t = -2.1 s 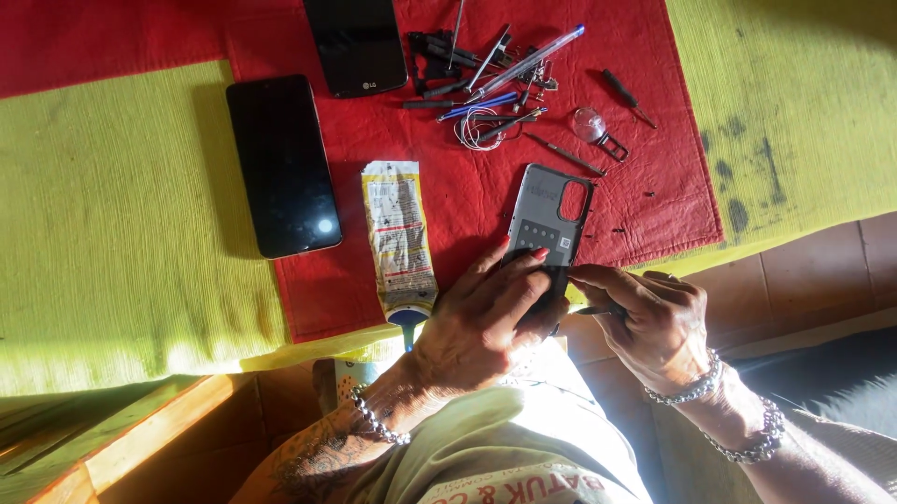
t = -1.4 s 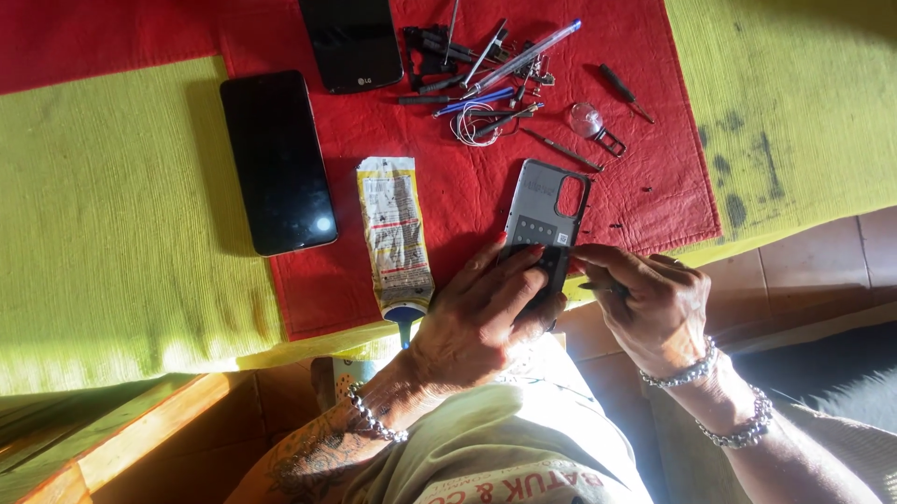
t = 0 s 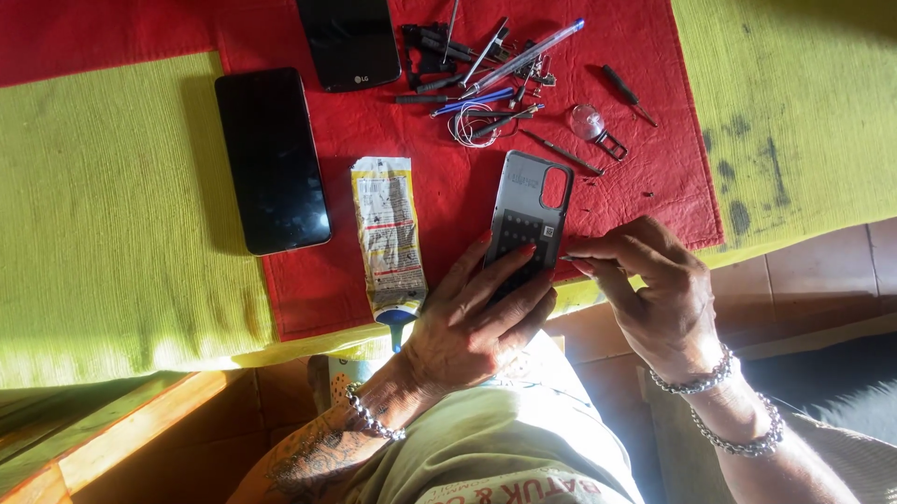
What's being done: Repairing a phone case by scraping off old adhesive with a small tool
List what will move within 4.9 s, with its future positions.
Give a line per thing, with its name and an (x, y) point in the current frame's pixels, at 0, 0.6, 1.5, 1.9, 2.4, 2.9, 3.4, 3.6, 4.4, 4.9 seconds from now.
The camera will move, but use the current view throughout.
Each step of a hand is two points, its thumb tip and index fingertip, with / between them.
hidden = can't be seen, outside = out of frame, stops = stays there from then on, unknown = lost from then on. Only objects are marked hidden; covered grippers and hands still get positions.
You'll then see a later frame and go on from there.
small thin scraping tool: (580, 260) (573, 259) (574, 262) (572, 263) (573, 261) (572, 264) (574, 262) (572, 265) (595, 275) (587, 275)
right hand: (593, 252)/(573, 251) (582, 251)/(563, 248) (584, 251)/(565, 254) (582, 253)/(564, 254) (585, 251)/(568, 252) (582, 252)/(564, 253) (585, 250)/(566, 253) (580, 252)/(560, 256) (601, 260)/(593, 267) (555, 263)/(570, 259)

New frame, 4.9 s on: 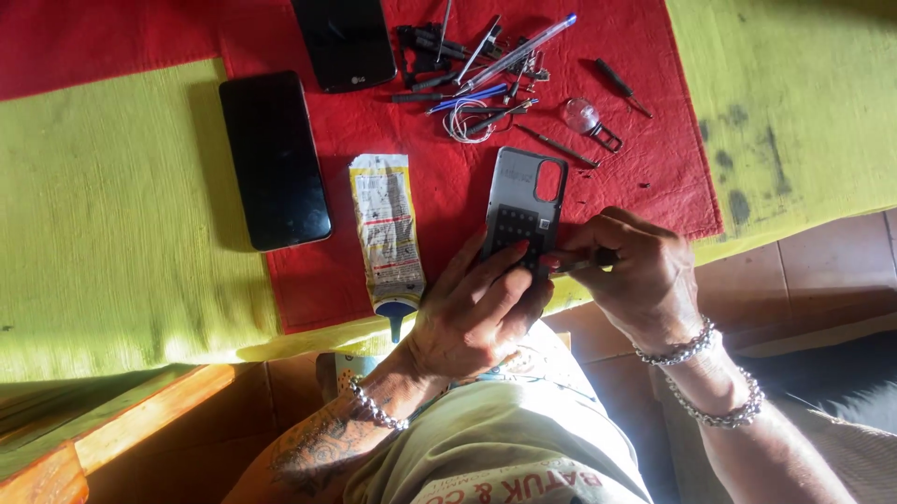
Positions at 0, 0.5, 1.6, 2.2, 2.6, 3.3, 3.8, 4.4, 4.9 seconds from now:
small thin scraping tool: (583, 263) (577, 247) (582, 241) (582, 241) (584, 239) (585, 235) (585, 230) (627, 197) (581, 334)
left hand: (534, 304)/(551, 279) (528, 293)/(545, 280) (528, 297)/(542, 284) (527, 299)/(544, 283) (526, 301)/(543, 282) (530, 302)/(545, 281) (527, 304)/(545, 283) (513, 309)/(542, 289) (545, 304)/(533, 303)
right hand: (551, 252)/(566, 249) (560, 251)/(557, 247) (561, 262)/(554, 248) (564, 259)/(555, 244) (565, 261)/(558, 245) (565, 255)/(560, 235) (571, 244)/(566, 230) (604, 203)/(597, 194) (613, 306)/(549, 272)

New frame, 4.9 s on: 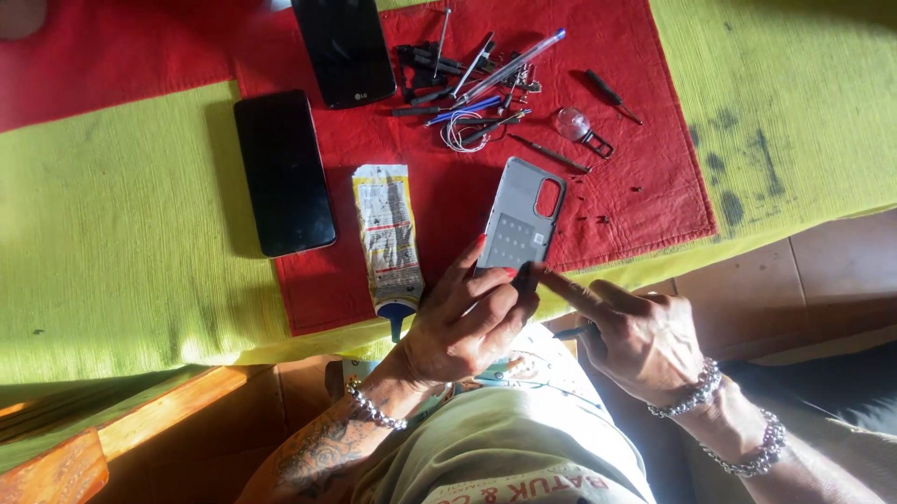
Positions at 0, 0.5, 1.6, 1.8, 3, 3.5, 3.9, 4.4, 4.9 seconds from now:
gray phone back cover: (514, 238) (518, 235) (511, 238) (511, 236) (511, 237) (511, 237) (511, 237) (504, 239) (524, 256)
small thin scraping tool: (575, 333) (569, 316) (565, 264) (567, 260) (572, 259) (572, 260) (567, 264) (563, 324) (641, 324)
left hand: (535, 302)/(523, 301) (531, 297)/(544, 295) (522, 303)/(533, 291) (520, 303)/(533, 291) (522, 306)/(531, 293) (522, 306)/(531, 291) (520, 305)/(532, 292) (521, 295)/(526, 294) (489, 356)/(520, 326)
right hand: (606, 306)/(541, 272) (607, 291)/(579, 234) (562, 258)/(557, 256) (560, 254)/(553, 254) (560, 249)/(551, 252) (562, 251)/(553, 254) (562, 255)/(551, 260) (537, 337)/(530, 277) (638, 276)/(628, 244)

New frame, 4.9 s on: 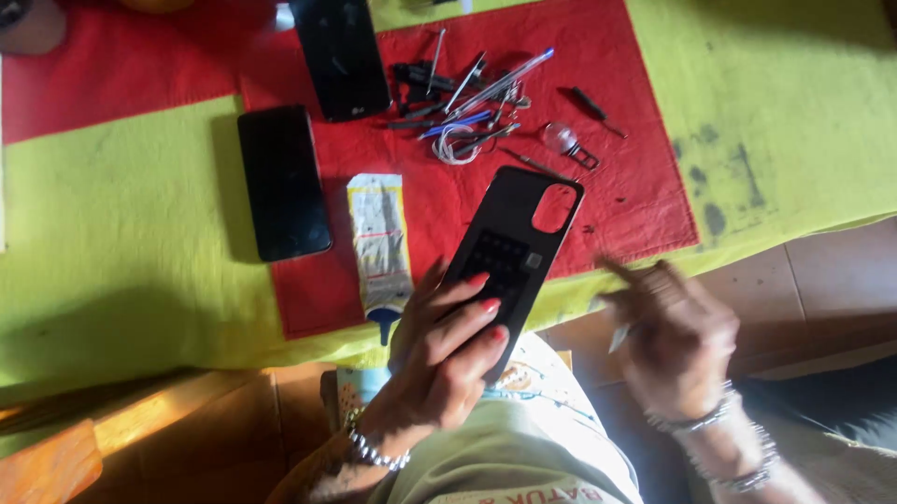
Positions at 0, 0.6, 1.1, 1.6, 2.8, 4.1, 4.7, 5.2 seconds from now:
gray phone back cover: (502, 266) (446, 247) (531, 253) (557, 279) (498, 264) (461, 239) (466, 236) (468, 236)
small thin scraping tool: (618, 333) (633, 315) (645, 298) (690, 266) (605, 285) (557, 237) stops
left hand: (469, 361)/(498, 332) (394, 331)/(333, 328) (474, 350)/(517, 313) (471, 290)/(537, 288) (500, 223)/(498, 188) (497, 269)/(499, 270) (519, 274)/(524, 252) (527, 286)/(528, 252)
right hand: (615, 287)/(605, 257) (464, 366)/(452, 291) (628, 263)/(603, 237) (635, 267)/(623, 275) (604, 288)/(600, 272) (572, 225)/(557, 235) (571, 222)/(554, 229) (573, 224)/(554, 237)

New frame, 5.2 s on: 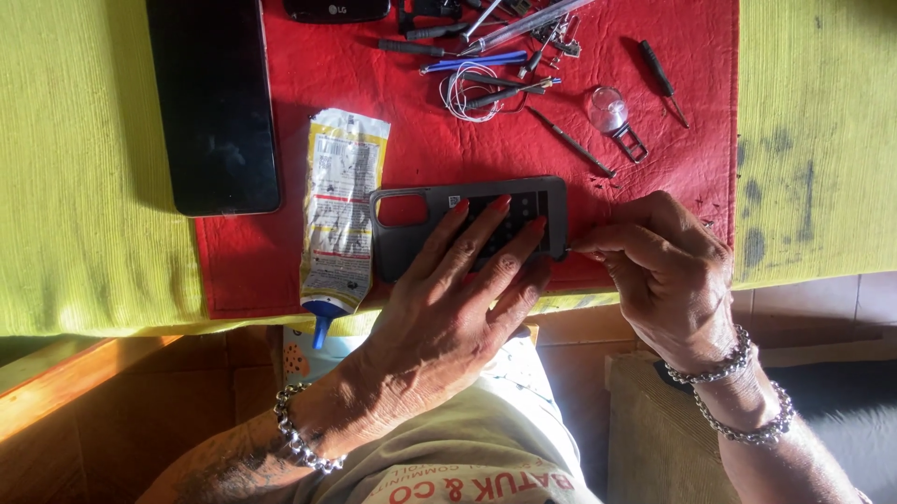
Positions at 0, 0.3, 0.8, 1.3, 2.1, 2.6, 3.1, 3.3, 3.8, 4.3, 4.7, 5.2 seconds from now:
left hand: (533, 307)/(544, 266) (525, 295)/(542, 266) (519, 293)/(545, 265) (516, 287)/(542, 265) (517, 287)/(545, 262) (515, 290)/(542, 265) stops

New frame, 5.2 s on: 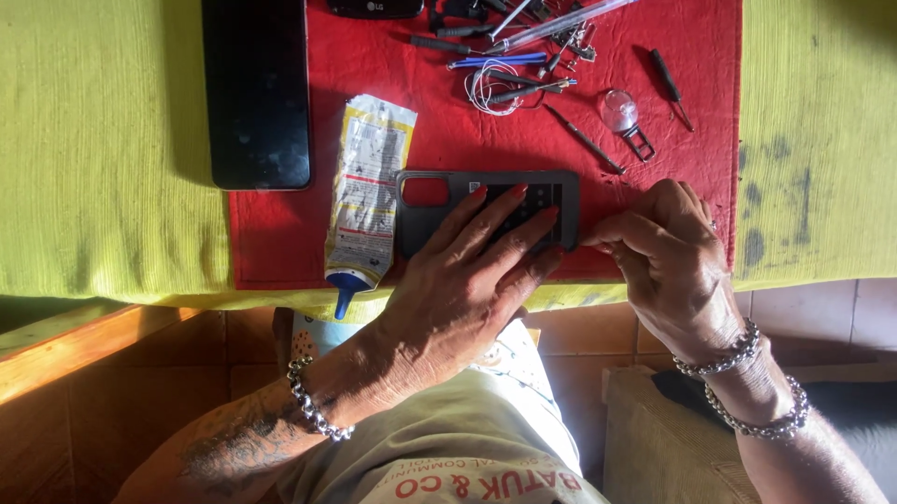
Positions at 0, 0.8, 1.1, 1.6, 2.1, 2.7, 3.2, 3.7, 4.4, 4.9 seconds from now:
gray phone back cover: (486, 214) (488, 214) (488, 214) (488, 213) (487, 212) (488, 213) (493, 212) (503, 223) stops
small thin scraping tool: (589, 245) (590, 249) (595, 227) (592, 234) (589, 239) (591, 237) (634, 237) (608, 232) (604, 243) (602, 248)
left hand: (527, 274)/(559, 247) (529, 279)/(560, 249) (528, 274)/(561, 247) (531, 272)/(558, 249) (529, 273)/(556, 250) (527, 277)/(561, 248) (530, 275)/(558, 254) (561, 253)/(576, 235) (550, 239)/(569, 228) (549, 236)/(565, 233)
right hand: (613, 232)/(586, 238) (607, 234)/(583, 241) (607, 222)/(595, 223) (609, 224)/(588, 229) (610, 228)/(587, 232) (611, 231)/(588, 230) (650, 232)/(637, 230) (628, 231)/(607, 221) (629, 238)/(598, 237) (624, 241)/(597, 240)

